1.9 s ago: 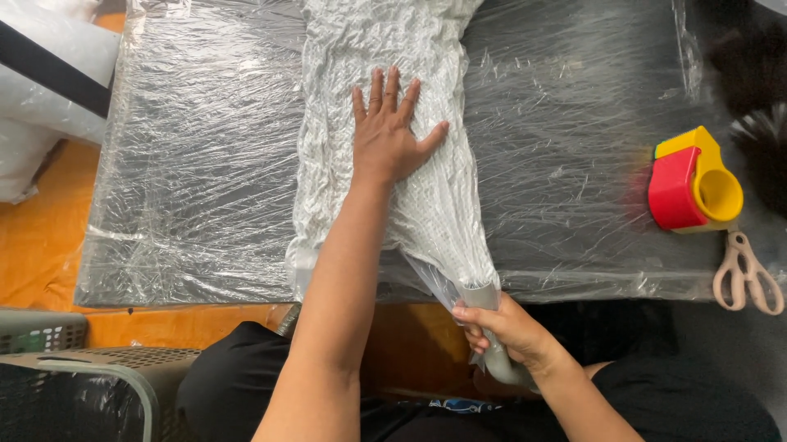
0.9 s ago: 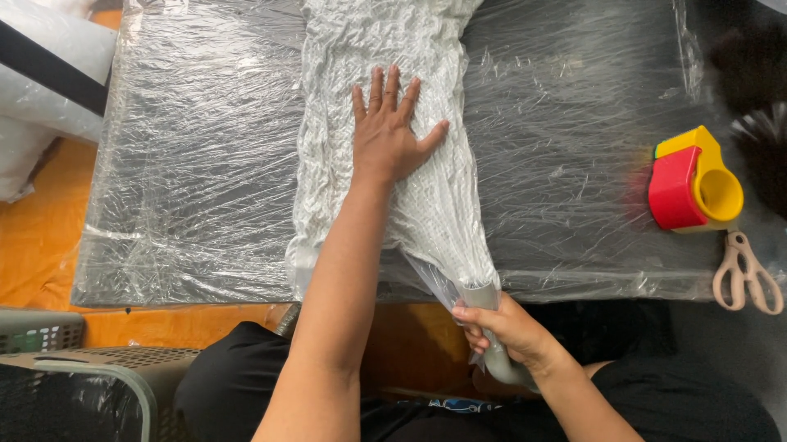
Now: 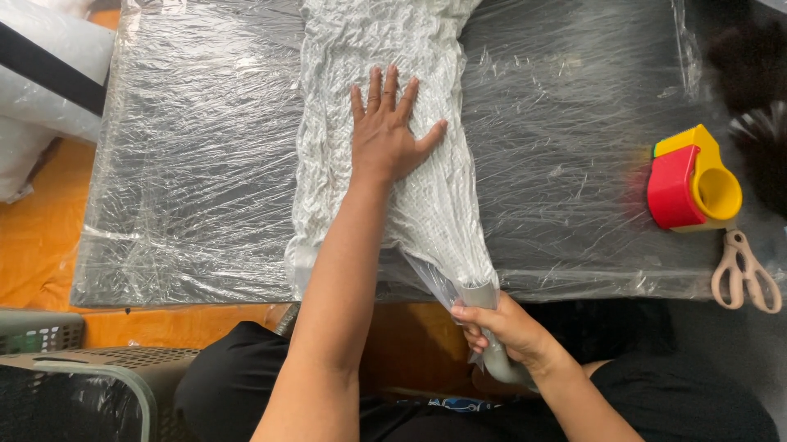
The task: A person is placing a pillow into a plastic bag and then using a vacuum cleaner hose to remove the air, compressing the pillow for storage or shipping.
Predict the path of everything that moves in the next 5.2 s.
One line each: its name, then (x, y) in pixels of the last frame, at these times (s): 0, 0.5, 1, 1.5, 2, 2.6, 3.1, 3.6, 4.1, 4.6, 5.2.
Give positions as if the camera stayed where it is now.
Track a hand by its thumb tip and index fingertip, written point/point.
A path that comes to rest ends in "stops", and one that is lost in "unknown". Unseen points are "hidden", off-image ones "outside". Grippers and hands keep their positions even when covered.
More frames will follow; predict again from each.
white pillow in clear plastic bag: (386, 129) (387, 130) (386, 129) (384, 128) (384, 128) (383, 128) (384, 128) (387, 127) (394, 113) (395, 114) (386, 123)
right hand: (457, 313)/(455, 313) (457, 312)/(455, 313) (458, 313)/(455, 312) (459, 315)/(458, 315) (459, 315)/(458, 315) (458, 314)/(456, 314) (459, 314)/(457, 315) (458, 312)/(456, 313) (460, 314)/(461, 315) (462, 317)/(458, 309) (461, 325)/(468, 331)

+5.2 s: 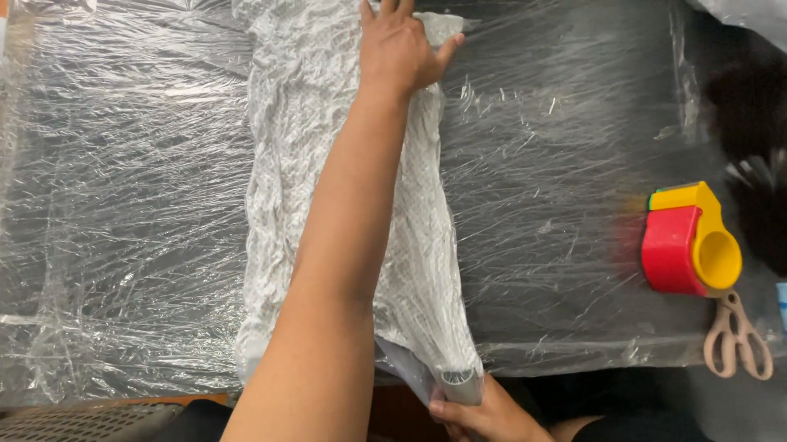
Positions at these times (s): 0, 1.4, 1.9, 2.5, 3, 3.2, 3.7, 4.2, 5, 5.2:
white pillow in clear plastic bag: (349, 174) (353, 193) (344, 215) (353, 213) (352, 207) (352, 209) (354, 208) (351, 209) (359, 192) (358, 179)
vacuum hose with grey nozzle: (467, 408) (471, 432) (469, 430) (474, 434) (471, 433) (472, 435) (472, 436) (471, 436) (472, 431) (470, 418)
left hand: (454, 25)/(410, 36) (303, 195)/(259, 205) (362, 259)/(329, 209) (357, 250)/(333, 203) (354, 245)/(329, 200) (354, 246)/(322, 196) (363, 244)/(299, 190) (362, 244)/(300, 191) (364, 180)/(310, 152) (375, 107)/(332, 72)
right hand: (436, 405)/(443, 407) (436, 401)/(438, 399) (431, 394)/(445, 400) (436, 400)/(445, 402) (434, 400)/(441, 402) (434, 401)/(444, 406) (433, 401)/(445, 407) (431, 401)/(444, 409) (435, 399)/(443, 401) (440, 394)/(438, 388)

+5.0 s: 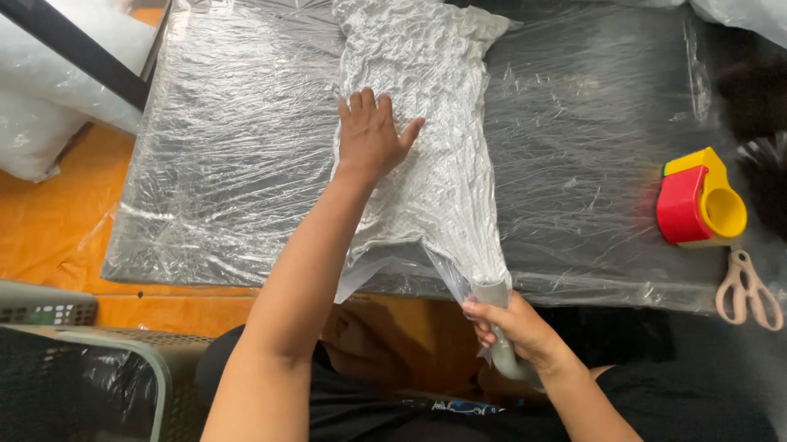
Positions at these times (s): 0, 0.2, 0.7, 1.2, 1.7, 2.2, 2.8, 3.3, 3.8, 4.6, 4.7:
white pillow in clear plastic bag: (418, 129) (416, 123) (421, 118) (422, 117) (427, 116) (415, 116) (408, 148) (420, 153) (412, 155) (420, 154) (421, 151)
vacuum hose with grey nozzle: (497, 334) (496, 328) (502, 324) (503, 323) (508, 325) (500, 319) (495, 323) (503, 342) (502, 345) (504, 353) (505, 351)
left hand: (421, 126)/(378, 106) (434, 72)/(402, 48) (447, 25)/outside (446, 25)/outside (436, 20)/outside (447, 108)/(417, 58) (453, 233)/(438, 197) (505, 337)/(499, 332) (489, 315)/(501, 329) (488, 317)/(508, 358) (488, 317)/(507, 351)
right hand: (467, 305)/(473, 311) (470, 306)/(468, 306) (476, 318)/(480, 319) (475, 314)/(478, 313) (479, 313)/(481, 314) (473, 302)/(471, 302) (467, 296)/(470, 300) (469, 300)/(482, 312) (475, 294)/(480, 308) stops

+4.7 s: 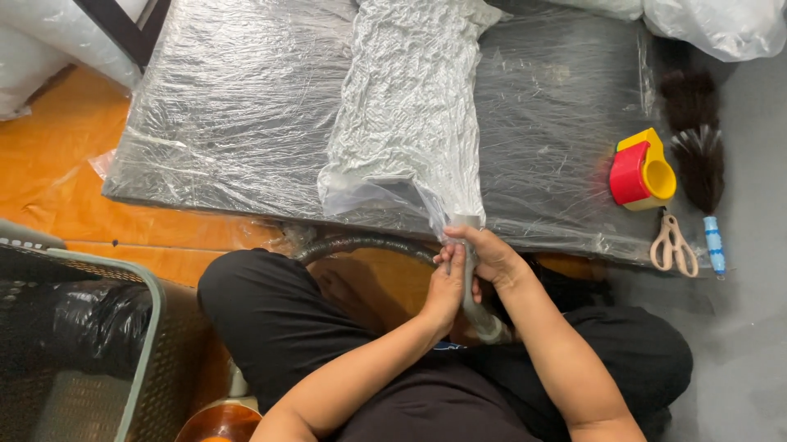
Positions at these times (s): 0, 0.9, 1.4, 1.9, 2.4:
vacuum hose with grey nozzle: (470, 274) (462, 271) (461, 274) (475, 311) (406, 289)
left hand: (458, 241)/(471, 275) (473, 271)/(468, 281) (472, 275)/(469, 294) (477, 326)/(479, 310) (401, 272)/(408, 287)
right hand: (448, 224)/(448, 247) (451, 205)/(458, 229) (441, 205)/(447, 224) (460, 188)/(469, 204) (487, 216)/(495, 207)

